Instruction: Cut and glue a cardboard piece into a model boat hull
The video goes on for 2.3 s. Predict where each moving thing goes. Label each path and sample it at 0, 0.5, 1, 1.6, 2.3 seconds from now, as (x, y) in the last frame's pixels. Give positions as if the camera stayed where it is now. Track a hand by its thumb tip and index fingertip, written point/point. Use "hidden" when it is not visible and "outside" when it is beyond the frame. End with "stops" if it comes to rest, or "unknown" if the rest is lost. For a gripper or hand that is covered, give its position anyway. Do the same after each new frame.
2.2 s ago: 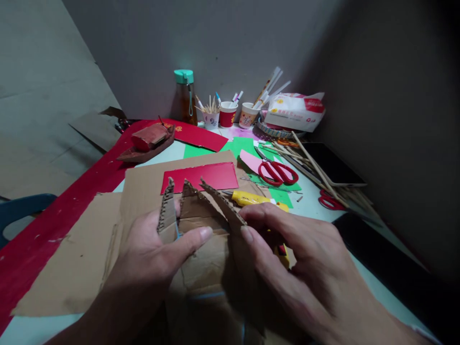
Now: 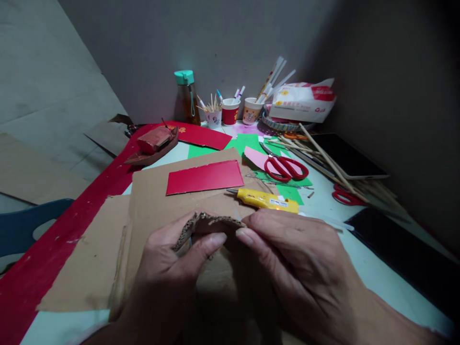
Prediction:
cardboard boat hull: (219, 278) (220, 276) (223, 280) (225, 282) (226, 286)
left hand: (223, 229)/(230, 226) (221, 224)/(227, 227) (220, 226)/(229, 231) (226, 230)/(234, 238) (226, 233)/(240, 241)
right hand: (241, 229)/(264, 267) (238, 236)/(264, 267) (252, 240)/(265, 268) (251, 246)/(274, 276) (248, 253)/(270, 272)

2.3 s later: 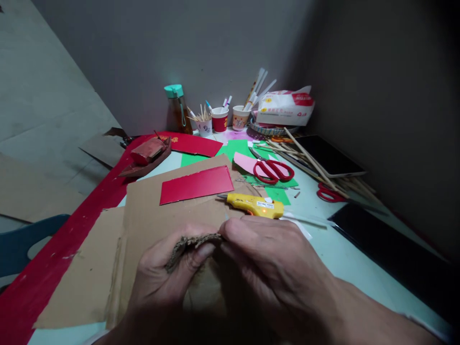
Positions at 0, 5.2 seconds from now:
cardboard boat hull: (210, 286) (231, 281)
left hand: (211, 237)/(223, 244) (191, 203)/(190, 210)
right hand: (232, 254)/(248, 270) (270, 205)/(235, 217)

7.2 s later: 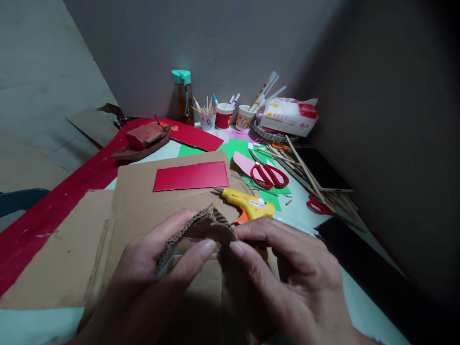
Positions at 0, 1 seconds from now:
cardboard boat hull: (208, 278) (217, 314)
left hand: (213, 238)/(210, 219) (227, 268)/(235, 273)
right hand: (234, 243)/(230, 240) (232, 274)/(231, 270)

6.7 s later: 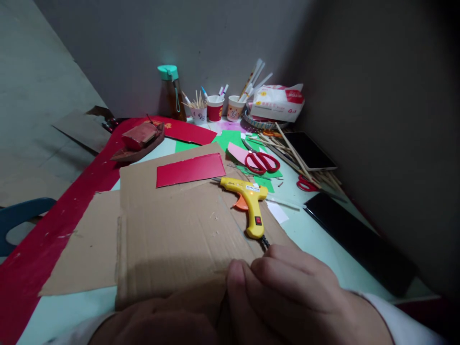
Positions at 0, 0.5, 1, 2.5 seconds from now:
cardboard boat hull: hidden (220, 320) (221, 301) (221, 286)

